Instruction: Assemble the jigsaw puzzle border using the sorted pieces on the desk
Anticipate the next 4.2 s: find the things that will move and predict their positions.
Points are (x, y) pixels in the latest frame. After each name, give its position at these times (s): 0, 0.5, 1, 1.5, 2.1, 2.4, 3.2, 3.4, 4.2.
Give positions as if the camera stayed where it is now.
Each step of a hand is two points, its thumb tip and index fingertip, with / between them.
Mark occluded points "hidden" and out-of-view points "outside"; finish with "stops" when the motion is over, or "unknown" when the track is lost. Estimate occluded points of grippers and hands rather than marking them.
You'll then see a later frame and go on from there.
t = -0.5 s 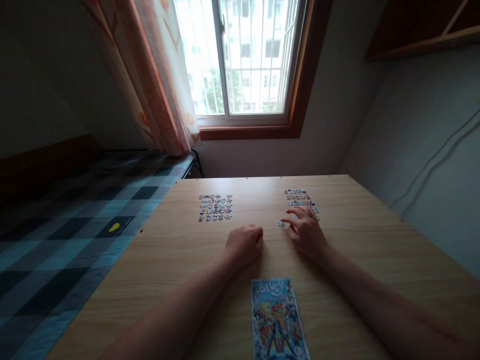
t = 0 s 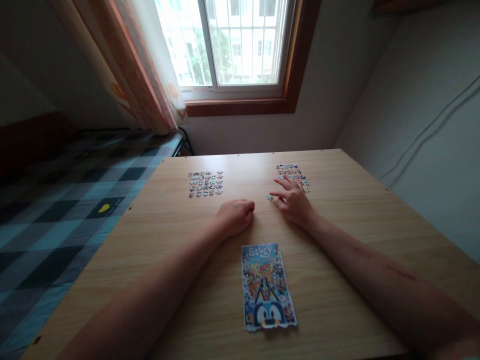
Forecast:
left hand: (250, 211)/(251, 215) (258, 255)/(249, 247) (263, 262)/(248, 252) (261, 264)/(248, 251) (261, 256)/(248, 249) (260, 251)/(249, 247) (260, 246)/(250, 244) (261, 246)/(250, 244) (257, 248)/(247, 247)

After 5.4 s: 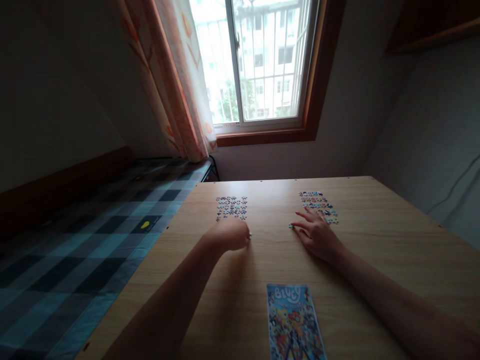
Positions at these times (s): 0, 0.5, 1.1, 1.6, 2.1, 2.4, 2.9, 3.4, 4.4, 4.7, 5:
blue patterned puzzle piece: (250, 236) (284, 242) (285, 241) (290, 231) stops
left hand: (246, 241)/(247, 242) (277, 244)/(281, 245) (278, 240)/(283, 240) (284, 232)/(287, 231) (288, 227)/(290, 228) (288, 228)/(291, 229) (287, 228)/(291, 229) (287, 228)/(287, 228) (286, 225)/(287, 224) (284, 229)/(287, 229) (283, 228)/(286, 231)

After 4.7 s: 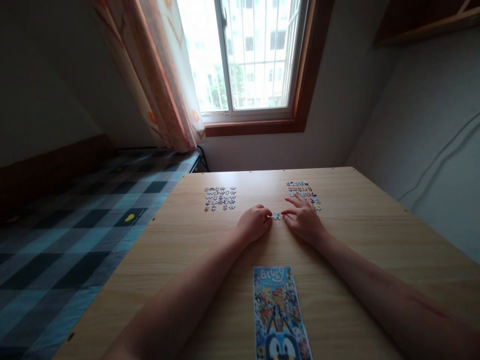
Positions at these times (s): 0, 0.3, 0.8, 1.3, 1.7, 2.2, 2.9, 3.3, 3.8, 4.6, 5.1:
multicolored puzzle piece: (232, 207) (232, 207) (232, 207) (233, 207) hidden hidden (282, 232) (275, 219) stops
left hand: (270, 217)/(273, 218) (269, 217)/(272, 220) (269, 218)/(271, 222) (262, 220)/(253, 209) (263, 231)/(258, 227) (278, 234)/(281, 237) (278, 232)/(277, 233) (273, 220)/(277, 220) (276, 218)/(277, 220) (276, 219)/(277, 221) (271, 216)/(274, 216)

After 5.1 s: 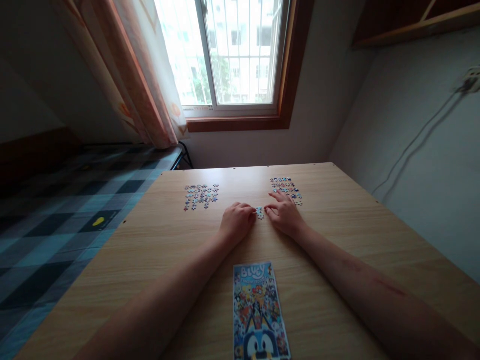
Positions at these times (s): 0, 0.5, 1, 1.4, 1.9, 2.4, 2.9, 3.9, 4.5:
dark multicolored puzzle piece: (205, 206) (205, 206) (205, 206) (205, 206) (205, 206) (205, 206) (205, 206) hidden (238, 225)
left hand: (253, 214)/(257, 214) (252, 212)/(254, 214) (252, 213)/(254, 213) (253, 218)/(255, 215) (250, 241)/(253, 222) (249, 242)/(252, 224) (248, 243)/(253, 224) (234, 225)/(236, 213) (232, 220)/(240, 213)

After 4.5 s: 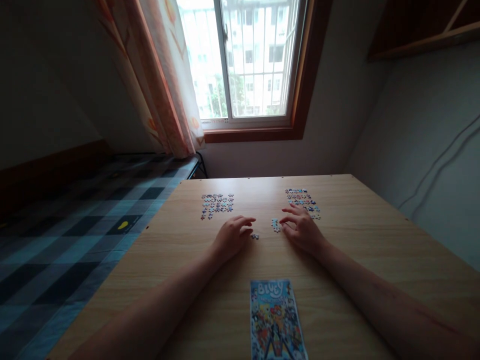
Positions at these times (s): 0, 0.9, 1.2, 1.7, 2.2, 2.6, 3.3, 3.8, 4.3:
dark multicolored puzzle piece: (255, 236) (257, 235) (265, 236) (275, 231) stops
left hand: (249, 230)/(257, 223) (254, 235)/(255, 236) (261, 235)/(262, 236) (272, 231)/(272, 231) stops

